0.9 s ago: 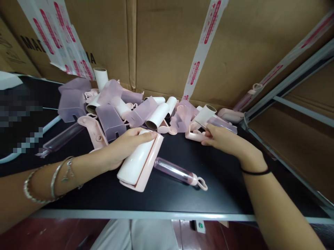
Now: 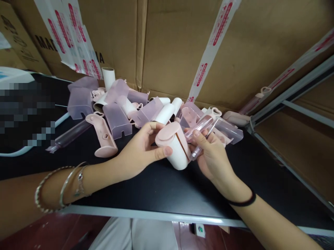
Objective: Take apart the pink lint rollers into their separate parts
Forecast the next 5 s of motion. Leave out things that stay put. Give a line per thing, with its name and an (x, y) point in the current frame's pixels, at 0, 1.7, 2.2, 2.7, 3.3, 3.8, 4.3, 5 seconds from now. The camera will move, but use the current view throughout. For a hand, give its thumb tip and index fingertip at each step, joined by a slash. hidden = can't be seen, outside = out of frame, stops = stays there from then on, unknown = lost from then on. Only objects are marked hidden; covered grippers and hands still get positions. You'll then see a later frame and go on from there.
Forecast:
white lint paper roll: (176, 153) (180, 136) (181, 136) (193, 132) (177, 149) stops
pink roller frame: (176, 137) (173, 128) (174, 127) (173, 138) (158, 118) (160, 116) (159, 124) (150, 109)
clear purple handle with heart loop: (201, 129) (143, 107) (144, 108) (148, 97) (134, 108) (140, 105) (179, 86) (147, 79)
thin metal prying tool: hidden (203, 126) hidden hidden (192, 127) (206, 124) (223, 117) (180, 136)
left hand: (173, 148)/(166, 133) (169, 152)/(169, 130) (167, 157)/(172, 132) (161, 152)/(165, 136) (166, 133)/(162, 132) (165, 137)/(165, 132) (155, 118)/(146, 125) (146, 103)/(135, 110)
right hand: (192, 131)/(198, 134) (171, 140)/(184, 132) (172, 138)/(177, 125) (184, 135)/(184, 135) (181, 139)/(191, 144) (202, 134)/(201, 142) (213, 129)/(210, 139) (165, 162)/(180, 155)

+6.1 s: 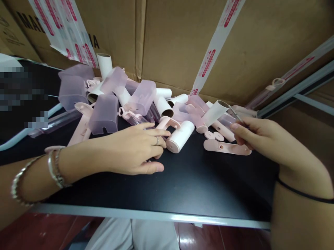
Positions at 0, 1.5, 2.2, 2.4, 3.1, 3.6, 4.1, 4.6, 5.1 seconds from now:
white lint paper roll: (181, 136) (175, 152) (157, 141) (157, 142) (158, 141) (158, 130) (164, 129) (164, 130) (153, 121)
pink roller frame: (164, 124) (133, 121) stops
thin metal prying tool: (235, 115) (192, 133) (183, 139) (184, 142) (184, 143) (209, 116) (203, 129) (193, 134) (185, 132)
round pink end cap: hidden (187, 151) (168, 141) (168, 141) (170, 140) (175, 145) hidden hidden hidden
pink roller frame: (227, 147) (227, 147) hidden hidden hidden (214, 156) (233, 151) stops
left hand: (160, 166)/(155, 163) (172, 167)/(185, 140) (160, 152)/(162, 137) (160, 152)/(162, 137) (159, 152)/(162, 138) (169, 136)/(166, 106) (157, 113)/(160, 116) (163, 119)/(160, 117) (151, 108)/(148, 110)
right hand: (229, 127)/(241, 139) (171, 163)/(183, 148) (199, 142)/(197, 145) (198, 145)/(197, 149) (201, 147)/(198, 151) (205, 127)/(210, 128) (190, 136)/(188, 134) (179, 150)/(179, 143) (194, 136)/(193, 141)

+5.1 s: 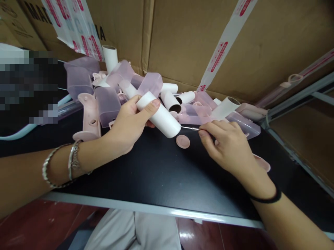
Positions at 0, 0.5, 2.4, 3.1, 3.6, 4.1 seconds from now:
white lint paper roll: (160, 115) (160, 117) (169, 130) (176, 144) (193, 135) (193, 135)
pink roller frame: (139, 115) (139, 115) (139, 115) (139, 115) (138, 126) (143, 108)
thin metal prying tool: (192, 128) (194, 130) (263, 101) (270, 112) (278, 115) (163, 166)
clear purple handle with heart loop: (277, 92) (277, 92) (277, 92) (297, 101) (297, 102) (293, 83)
left hand: (158, 101)/(155, 104) (158, 102)/(154, 106) (162, 134)/(177, 123) (164, 144)/(185, 134) (141, 132)/(142, 111) (134, 114)/(126, 121)
right hand: (202, 132)/(200, 137) (204, 132)/(203, 135) (254, 102)/(257, 99) (259, 114)/(261, 110) (271, 117)/(268, 116) (171, 173)/(167, 169)

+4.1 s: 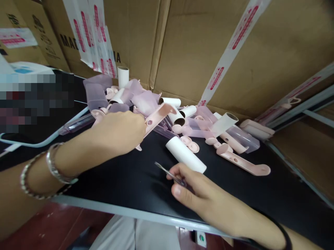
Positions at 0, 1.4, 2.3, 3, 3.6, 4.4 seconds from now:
pink roller frame: (153, 121) (178, 139) (179, 140) (179, 140) (178, 138) (175, 138)
thin metal prying tool: (172, 176) (199, 136) (191, 153) (185, 153) (189, 151) (182, 150)
left hand: (146, 126)/(138, 133) (188, 152)/(180, 163) (175, 152)/(178, 157) (181, 153)/(178, 158) (175, 151)/(178, 157) (175, 154)/(174, 158)
right hand: (180, 181)/(175, 178) (204, 148)/(204, 153) (202, 162)/(210, 172) (194, 160)/(202, 168) (199, 160)/(206, 169) (191, 157)/(195, 163)

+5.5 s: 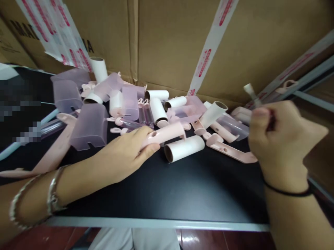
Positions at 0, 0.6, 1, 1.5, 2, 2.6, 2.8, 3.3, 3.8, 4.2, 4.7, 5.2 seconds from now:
white lint paper roll: (184, 149) (202, 166) (179, 136) (185, 137) (197, 138) stops
pink roller frame: (163, 135) (162, 146) (158, 133) (178, 132) stops
thin metal prying tool: (254, 97) (288, 106) (317, 99) (302, 107) (254, 122) (234, 128) (234, 131) (226, 120) (198, 129) (189, 140) (185, 145) (184, 160)
translucent purple roller cover: (241, 115) (241, 115) (252, 108) (186, 160) (132, 75) (117, 111) stops
white lint paper roll: hidden hidden hidden (183, 158) (215, 118) (185, 145) (166, 155) (133, 135) (130, 133) (133, 140) (145, 141) (162, 160)
pink roller frame: hidden (248, 111) (256, 105) (209, 141) (231, 117) (198, 139) (186, 141) (159, 127) (148, 126) (154, 135) (160, 143) hidden
clear purple handle with heart loop: (271, 96) (271, 96) (296, 90) hidden (257, 118) (222, 123) (218, 128) (202, 125) (179, 139) (173, 142) (181, 148) (181, 148)
left hand: (155, 145)/(149, 144) (178, 200)/(191, 187) (168, 158)/(180, 147) (180, 188)/(184, 136) (139, 109)/(124, 62) (164, 141)/(162, 105) (174, 153)/(170, 123) (144, 115)/(142, 102) (134, 106)/(142, 105) (142, 114)/(148, 113) (164, 142)/(157, 123) (154, 164)/(170, 142)
right hand: (255, 111)/(255, 117) (255, 107)/(278, 108) (277, 80)/(280, 78) (247, 121)/(230, 106) (254, 105)/(226, 110) (216, 120)/(205, 122) (216, 131)/(202, 128) (204, 126)/(208, 132) (177, 151)/(191, 144) (175, 155)/(187, 151) (183, 159)/(193, 156) (174, 175)/(183, 152)

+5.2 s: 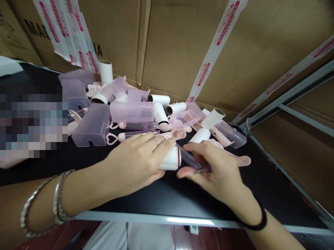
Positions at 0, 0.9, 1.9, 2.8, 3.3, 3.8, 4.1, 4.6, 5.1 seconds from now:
thin metal prying tool: (188, 158) (172, 187) (172, 184) (180, 145) (180, 145) (184, 141) (195, 138) (191, 145) (208, 123)
white lint paper roll: (167, 158) (161, 162) (156, 162) (156, 138) (155, 137) (155, 136) (155, 136) (154, 132) (156, 136)
clear purple handle with heart loop: (190, 158) (190, 158) (190, 158) (190, 158) (190, 158) (190, 158) (190, 158) (196, 141) (194, 128)
left hand: (159, 162)/(175, 142) (151, 161)/(162, 158) (150, 166)/(160, 161) (158, 143)/(160, 133) (158, 142)/(159, 134) (157, 140)/(157, 135) (155, 141)/(157, 130) (160, 138)/(154, 124) (157, 144)/(157, 130)
right hand: (179, 172)/(187, 152) (169, 168)/(174, 168) (173, 160)/(173, 165) (188, 151)/(190, 153) (187, 152)/(188, 152) (192, 146)/(193, 148) (193, 143)/(199, 145) (191, 149)/(196, 148) (192, 127)/(202, 128)

